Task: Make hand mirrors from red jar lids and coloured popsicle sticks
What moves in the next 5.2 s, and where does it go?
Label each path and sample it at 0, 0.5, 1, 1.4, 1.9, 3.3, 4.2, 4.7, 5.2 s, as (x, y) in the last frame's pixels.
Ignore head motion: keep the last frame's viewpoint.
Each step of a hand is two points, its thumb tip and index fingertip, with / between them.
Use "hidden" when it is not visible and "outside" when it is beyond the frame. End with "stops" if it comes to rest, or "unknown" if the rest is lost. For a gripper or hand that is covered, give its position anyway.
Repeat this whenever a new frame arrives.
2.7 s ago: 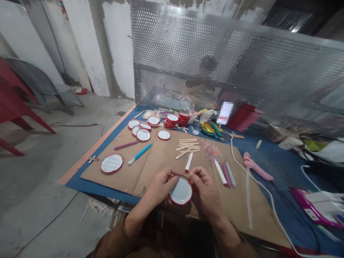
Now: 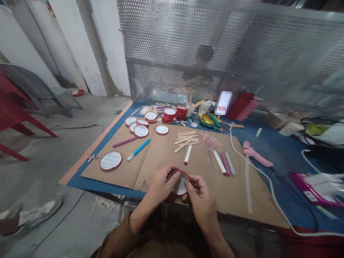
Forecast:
red jar lid with white inside: (181, 183) (181, 186) (182, 187) (179, 189) (177, 185) (178, 183) (176, 178) stops
red rubber band: hidden hidden hidden (174, 191) (172, 187) (173, 185) (173, 180) (173, 180) (173, 183)
thin coloured rubber band: hidden hidden hidden (182, 164) (183, 164) (184, 177) (176, 180) (177, 180) hidden
left hand: (179, 173)/(181, 173) (180, 172)/(182, 175) (180, 173)/(183, 176) (183, 174)/(182, 165) (183, 170)/(180, 164) (177, 169)/(178, 172) (171, 164)/(173, 166) (171, 164)/(173, 166) (177, 167)/(176, 168)
right hand: (184, 180)/(184, 180) (214, 161)/(213, 165) (210, 155)/(208, 159) (185, 169)/(180, 168) (187, 167)/(183, 168) (189, 181)/(188, 187) (180, 190)/(179, 194) (186, 193)/(186, 196) (210, 179)/(208, 180)

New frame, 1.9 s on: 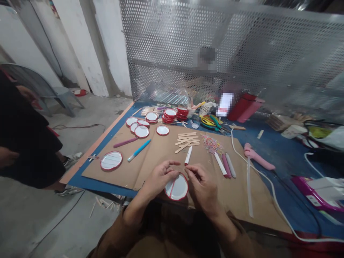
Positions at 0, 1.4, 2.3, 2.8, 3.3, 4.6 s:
red jar lid with white inside: (176, 186) (177, 184) (176, 179) (177, 179) (178, 181) (179, 188)
red rubber band: (172, 188) (172, 187) (172, 182) (173, 181) (173, 184) hidden
thin coloured rubber band: (183, 166) (184, 179) (176, 182) (177, 181) hidden hidden
left hand: (183, 172)/(180, 165) (176, 170)/(177, 173) (171, 165)/(173, 167) (171, 165)/(173, 168) (177, 168)/(176, 170) (181, 177)/(183, 168)
right hand: (187, 169)/(183, 170) (189, 183)/(188, 189) (179, 191)/(178, 195) (186, 195)/(185, 198) (210, 181)/(208, 182) (192, 171)/(194, 174)

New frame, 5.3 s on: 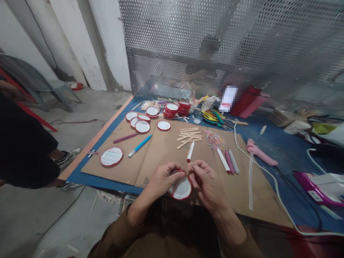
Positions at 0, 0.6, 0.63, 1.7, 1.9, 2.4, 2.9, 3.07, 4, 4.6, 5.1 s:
red jar lid with white inside: (181, 186) (181, 185) (181, 185) (181, 184) (180, 182) (179, 179) (186, 172) (186, 173) (188, 175) stops
red rubber band: (175, 188) (175, 190) (175, 190) (175, 188) (175, 187) (175, 183) (185, 172) (184, 173) hidden hidden hidden
thin coloured rubber band: (186, 172) (186, 177) (186, 177) (184, 183) (184, 182) (182, 177) (187, 173) (186, 174) hidden hidden hidden
left hand: (187, 173)/(185, 173) (180, 170)/(180, 171) (180, 170)/(180, 171) (178, 168)/(178, 169) (177, 168)/(178, 169) (176, 165)/(177, 166) (182, 169)/(178, 162) (181, 167)/(178, 164) (180, 173)/(184, 168) (179, 174)/(183, 169) (178, 175)/(180, 170)
right hand: (192, 164)/(191, 169) (192, 182)/(190, 187) (192, 183)/(190, 188) (187, 191)/(185, 194) (186, 191)/(186, 194) (193, 186)/(191, 184) (193, 170)/(192, 167) (193, 170)/(192, 166) (194, 169)/(192, 168) (196, 173)/(192, 171) (197, 174)/(193, 174)

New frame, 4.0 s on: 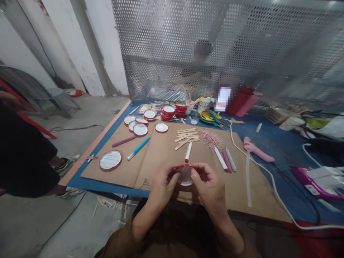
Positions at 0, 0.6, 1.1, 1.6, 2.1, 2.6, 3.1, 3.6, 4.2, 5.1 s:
red jar lid with white inside: (185, 175) (186, 176) (186, 175) (183, 178) (185, 180) (185, 179) (185, 180) (185, 188) stops
left hand: (178, 173)/(182, 168) (177, 174)/(181, 169) (176, 175)/(178, 170) (178, 175)/(181, 173) (180, 180)/(182, 175) (181, 182)/(184, 179) (179, 181)/(183, 180) (179, 177)/(180, 171) (181, 179)/(181, 180) (179, 181)/(183, 185)
right hand: (192, 169)/(189, 168) (192, 172)/(190, 170) (194, 173)/(190, 174) (190, 178)/(185, 175) (188, 179)/(183, 179) (188, 180)/(183, 181) (187, 180)/(183, 182) (186, 184)/(184, 180) (187, 189)/(183, 186) (188, 198)/(186, 193)

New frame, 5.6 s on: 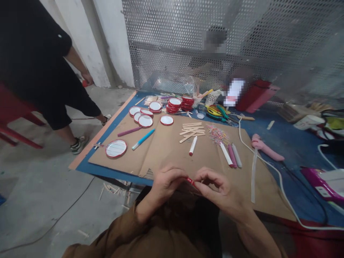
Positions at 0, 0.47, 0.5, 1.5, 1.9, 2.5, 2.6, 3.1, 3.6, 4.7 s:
red jar lid with white inside: (189, 183) (191, 184) (191, 184) (188, 177) (187, 174) (187, 178) (187, 178) (187, 179) (187, 179) (177, 149)
red rubber band: hidden hidden hidden (185, 179) (183, 175) (184, 177) (184, 177) (184, 179) (184, 179) (175, 149)
left hand: (186, 176)/(188, 178) (186, 177)/(189, 179) (185, 177)/(189, 179) (186, 171)/(185, 165) (181, 162)/(182, 162) (181, 167)/(184, 166) (180, 167)/(184, 167) (181, 167)/(186, 165) (182, 167)/(184, 168) (166, 152)/(166, 145)
right hand: (194, 180)/(196, 187) (197, 182)/(199, 189) (197, 182)/(199, 189) (192, 168)/(193, 170) (190, 162)/(189, 160) (191, 166)/(188, 166) (191, 167)/(187, 167) (191, 166)/(187, 166) (191, 166)/(187, 166) (178, 138)/(178, 140)

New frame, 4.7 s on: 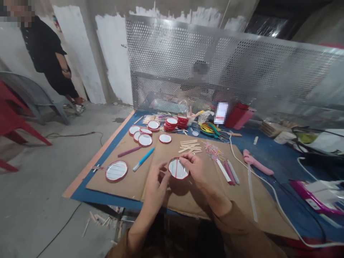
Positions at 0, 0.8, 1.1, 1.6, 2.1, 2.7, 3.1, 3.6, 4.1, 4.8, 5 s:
red jar lid with white inside: (178, 168) (178, 169) (169, 168) stops
white marker with red end: (195, 166) (195, 166) (195, 166) (192, 165) (185, 147) (205, 168) (198, 177) (292, 185) (260, 171) (209, 169) (207, 172)
red rubber band: (176, 168) (176, 168) (167, 168) stops
left hand: (169, 172)/(167, 164) (166, 173)/(163, 167) (177, 186)/(178, 194) (187, 198)/(187, 202) (196, 214)/(194, 209) (192, 175)/(197, 188) (194, 173)/(194, 176) (197, 177)/(191, 184) (199, 179)/(197, 185) (195, 171)/(190, 180) (198, 172)/(190, 182)
right hand: (179, 157)/(178, 158) (180, 157)/(177, 160) (192, 154)/(187, 154) (192, 162)/(191, 164) (190, 154)/(185, 154) (199, 180)/(193, 176) (193, 190)/(186, 183) (277, 189)/(266, 180) (244, 174)/(239, 168) (199, 173)/(192, 162) (194, 175)/(188, 163)

